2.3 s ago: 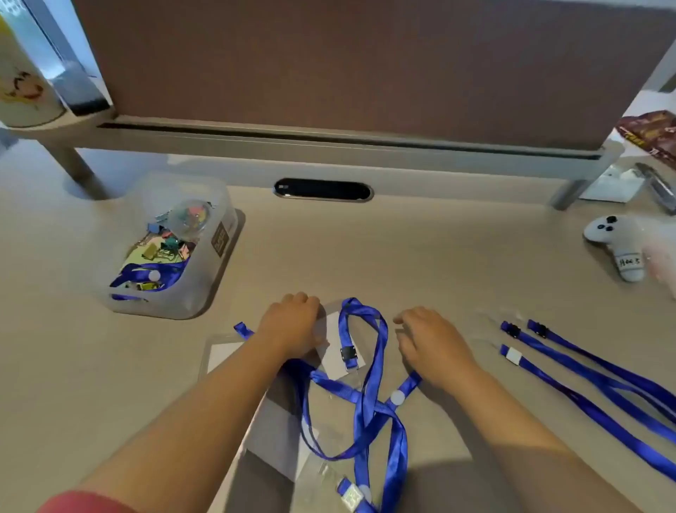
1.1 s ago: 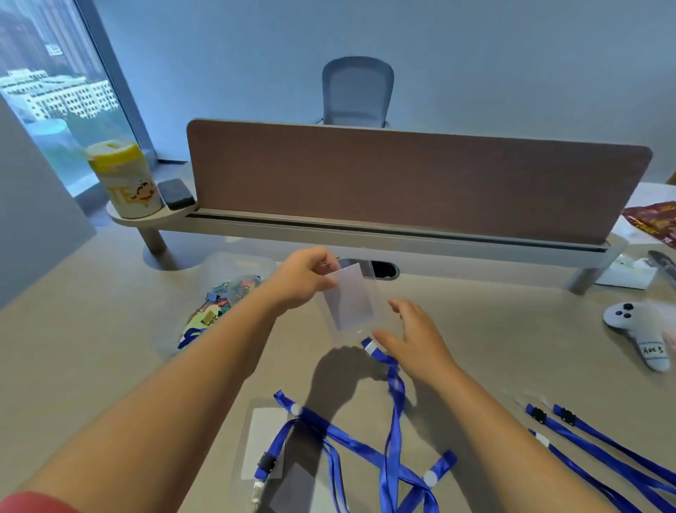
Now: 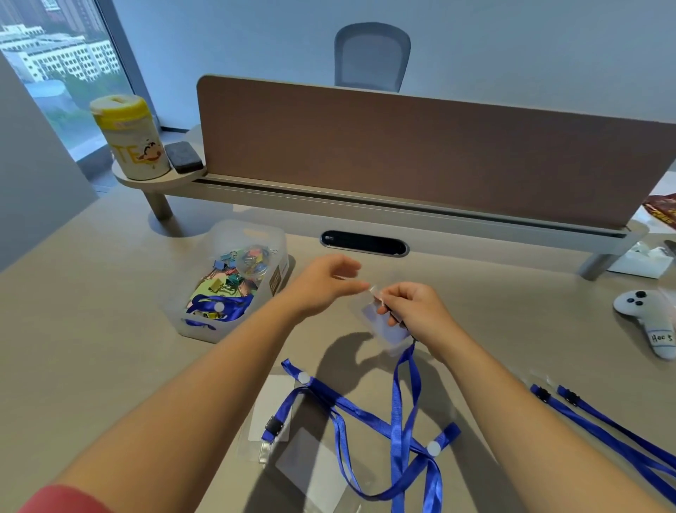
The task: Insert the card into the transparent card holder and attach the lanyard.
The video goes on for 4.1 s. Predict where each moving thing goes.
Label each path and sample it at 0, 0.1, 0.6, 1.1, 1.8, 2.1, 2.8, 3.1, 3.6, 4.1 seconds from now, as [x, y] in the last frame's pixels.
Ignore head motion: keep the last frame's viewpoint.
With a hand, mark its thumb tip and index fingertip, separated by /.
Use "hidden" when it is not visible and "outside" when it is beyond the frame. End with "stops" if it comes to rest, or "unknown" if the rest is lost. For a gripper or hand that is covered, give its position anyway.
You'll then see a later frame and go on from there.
transparent card holder with white card: [388, 320] [369, 312] [363, 325] [367, 337] [376, 296] [363, 221] [335, 185] [331, 276] [339, 323] [305, 277]
blue lanyard: [402, 413] [401, 412] [402, 420] [398, 417] [390, 393] [401, 335] [403, 312] [404, 343] [437, 353] [376, 315]
left hand: [367, 283]/[360, 264] [377, 299]/[373, 274] [374, 287]/[378, 274] [377, 274]/[374, 271] [372, 251]/[377, 253] [360, 217]/[363, 217] [320, 184]/[325, 182] [323, 270]/[327, 263] [330, 321]/[332, 313] [295, 271]/[296, 269]
right hand: [378, 290]/[371, 303] [380, 291]/[367, 300] [382, 294]/[370, 295] [381, 286]/[371, 294] [381, 256]/[368, 265] [371, 191]/[370, 200] [388, 178]/[379, 181] [399, 285]/[389, 265] [393, 373]/[395, 362] [371, 286]/[371, 289]

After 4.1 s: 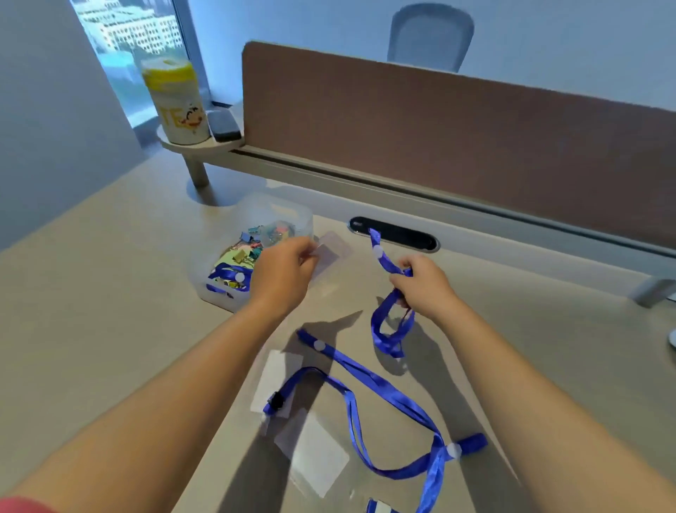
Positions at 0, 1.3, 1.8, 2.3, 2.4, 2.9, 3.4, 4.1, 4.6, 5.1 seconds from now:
transparent card holder with white card: [324, 256] [313, 221] [497, 340] [505, 364] [512, 363] [524, 327] [507, 335] [484, 337] [475, 322] [466, 300]
blue lanyard: [393, 307] [237, 271] stops
blue lanyard: hidden hidden outside outside outside outside outside outside outside [601, 491]
left hand: [314, 249]/[316, 248] [297, 217]/[303, 219] [484, 331]/[492, 324] [496, 348]/[493, 349] [505, 347]/[499, 348] [522, 302]/[525, 296] [511, 302]/[518, 293] [494, 299]/[502, 287] [478, 283]/[493, 266] [463, 288]/[481, 274]
right hand: [392, 276]/[391, 278] [352, 259]/[362, 246] [545, 395]/[544, 382] [537, 410]/[536, 416] [538, 394]/[537, 398] [563, 329]/[561, 341] [549, 323]/[527, 327] [522, 311]/[501, 304] [502, 301]/[506, 307] [483, 290]/[483, 304]

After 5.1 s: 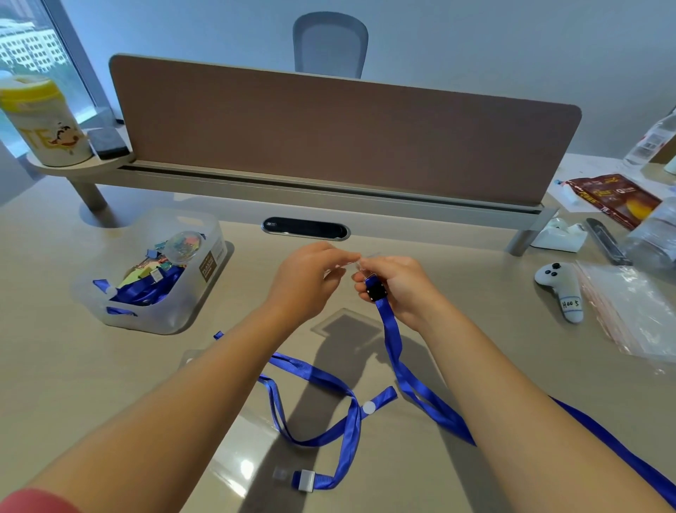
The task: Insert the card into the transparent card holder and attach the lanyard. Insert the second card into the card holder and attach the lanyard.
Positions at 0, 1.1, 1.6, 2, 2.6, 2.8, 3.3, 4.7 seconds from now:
transparent card holder with white card: [344, 271] [343, 261] [340, 237] [278, 217] [305, 204] [300, 206] [347, 193] [258, 274]
blue lanyard: [416, 389] [413, 372] [409, 373] [410, 378] [332, 313] [337, 310] [475, 205] [404, 280]
left hand: [341, 261]/[355, 247] [348, 242]/[345, 247] [336, 249]/[339, 265] [288, 228]/[264, 218] [320, 214]/[306, 212] [314, 214]/[290, 202] [360, 207]/[322, 186] [265, 315]/[259, 295]
right hand: [357, 260]/[355, 271] [356, 250]/[342, 263] [365, 237]/[358, 239] [353, 265]/[349, 250] [325, 292]/[311, 265] [331, 276]/[345, 240] [464, 197]/[464, 189] [349, 316]/[349, 306]

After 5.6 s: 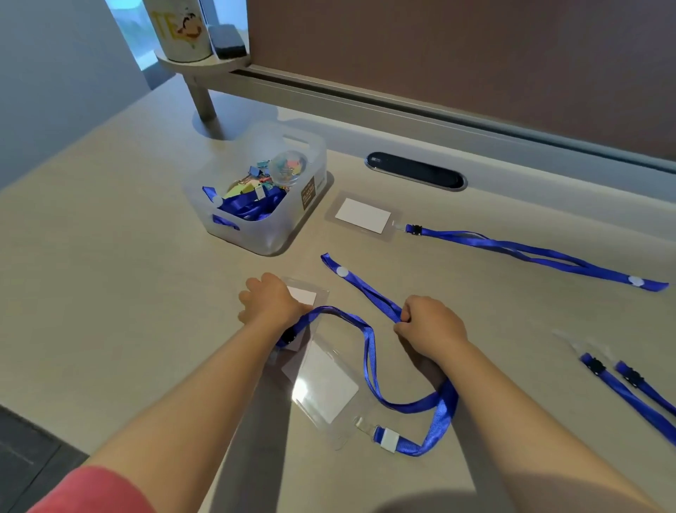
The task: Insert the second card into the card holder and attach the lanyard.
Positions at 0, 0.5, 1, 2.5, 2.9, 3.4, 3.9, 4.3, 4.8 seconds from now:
transparent card holder with white card: [298, 309] [336, 279] [399, 209] [418, 249] [398, 268] [398, 267] [391, 260] [399, 252] [402, 170]
blue lanyard: [380, 396] [385, 392] [392, 392] [400, 350] [402, 349] [404, 346] [401, 343] [406, 338] [440, 299]
left hand: [313, 308]/[272, 287] [339, 255]/[333, 258] [384, 185]/[383, 177] [400, 218]/[400, 195] [404, 211]/[416, 193] [414, 209]/[408, 205] [406, 192]/[409, 202] [399, 181]/[409, 190] [403, 140]/[407, 133]
right hand: [401, 319]/[406, 321] [399, 287]/[400, 283] [420, 228]/[416, 235] [414, 221]/[401, 229] [418, 220]/[403, 227] [412, 213]/[403, 226] [408, 199]/[400, 210] [408, 188]/[397, 201] [429, 137]/[420, 147]

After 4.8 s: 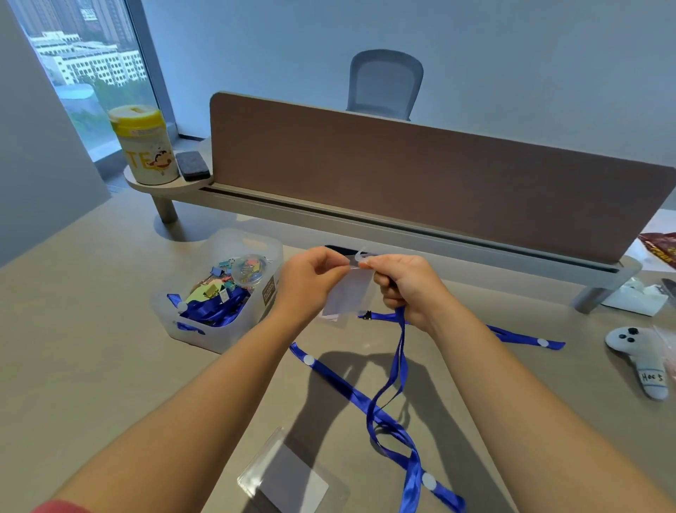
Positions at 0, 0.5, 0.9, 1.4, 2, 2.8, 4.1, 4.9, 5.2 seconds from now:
transparent card holder with white card: [346, 292] [347, 256] [350, 242] [369, 304] [360, 340] [193, 250] [366, 281] [492, 372] [490, 370]
blue lanyard: [386, 397] [399, 377] [394, 362] [391, 413] [402, 417] [269, 260] [209, 294] stops
blue lanyard: [606, 490] [606, 490] [606, 490] [606, 490] [606, 490] [606, 490] [606, 490] outside outside
left hand: [345, 262]/[348, 255] [343, 246]/[345, 239] [338, 222]/[341, 214] [361, 296]/[368, 288] [350, 333]/[357, 326] [165, 249]/[178, 233] [346, 272]/[362, 264] [473, 363]/[487, 354] [472, 359]/[486, 352]
right hand: [364, 260]/[358, 270] [367, 245]/[369, 257] [375, 227]/[371, 242] [416, 305]/[414, 301] [402, 395]/[405, 398] [250, 226]/[251, 223] [400, 293]/[405, 282] [521, 427]/[515, 424] [518, 425]/[516, 424]

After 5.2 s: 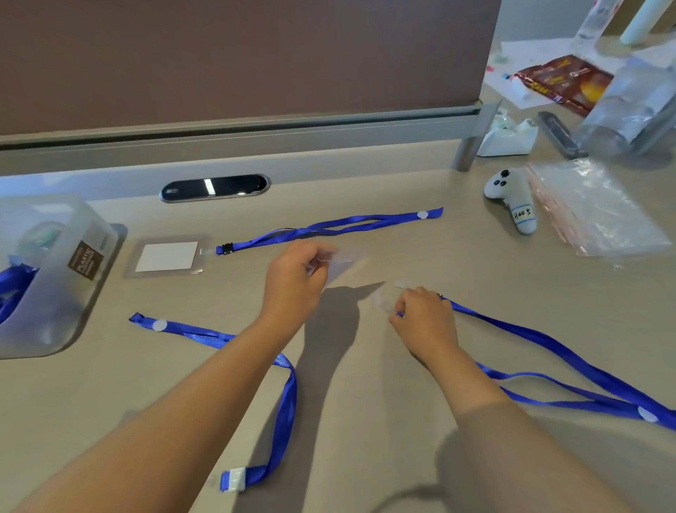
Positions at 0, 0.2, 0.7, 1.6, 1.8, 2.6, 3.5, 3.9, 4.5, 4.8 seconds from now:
transparent card holder with white card: [340, 264] [342, 268] [322, 258] [304, 289] [296, 275] [288, 250] [291, 256] [291, 248] [275, 234] [261, 231]
blue lanyard: [533, 388] [551, 385] [643, 436] [596, 452] [593, 457] [379, 386] [363, 348] [565, 454] [326, 341] [320, 344]
left hand: [317, 259]/[333, 246] [318, 256]/[333, 242] [307, 219]/[324, 206] [304, 233]/[318, 217] [292, 225]/[307, 205] [272, 247]/[299, 232] [287, 232]/[287, 239] [281, 222]/[286, 232] [266, 211]/[260, 229] [255, 235]/[279, 294]
right hand: [396, 307]/[398, 306] [391, 297]/[394, 305] [367, 226]/[365, 233] [331, 225]/[331, 226] [315, 228]/[329, 241] [303, 232]/[297, 243] [294, 236]/[288, 244] [292, 223]/[287, 239] [270, 211]/[263, 222] [275, 198]/[257, 208]

